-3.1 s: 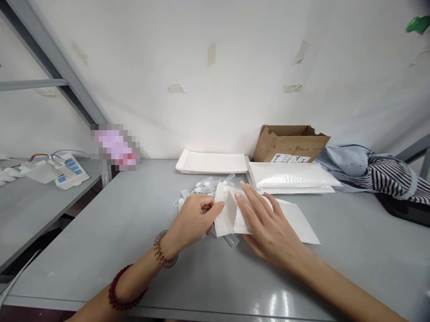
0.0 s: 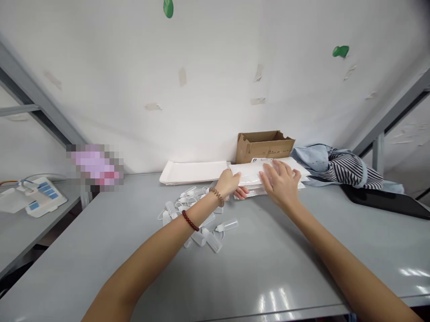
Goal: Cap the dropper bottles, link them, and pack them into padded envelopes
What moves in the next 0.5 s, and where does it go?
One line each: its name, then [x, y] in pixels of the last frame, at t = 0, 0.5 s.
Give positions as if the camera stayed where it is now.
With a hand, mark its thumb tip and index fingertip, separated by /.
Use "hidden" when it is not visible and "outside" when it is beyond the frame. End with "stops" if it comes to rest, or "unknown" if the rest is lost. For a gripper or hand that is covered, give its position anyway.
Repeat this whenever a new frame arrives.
left hand: [247, 176]/[245, 177] [202, 175]/[204, 173]

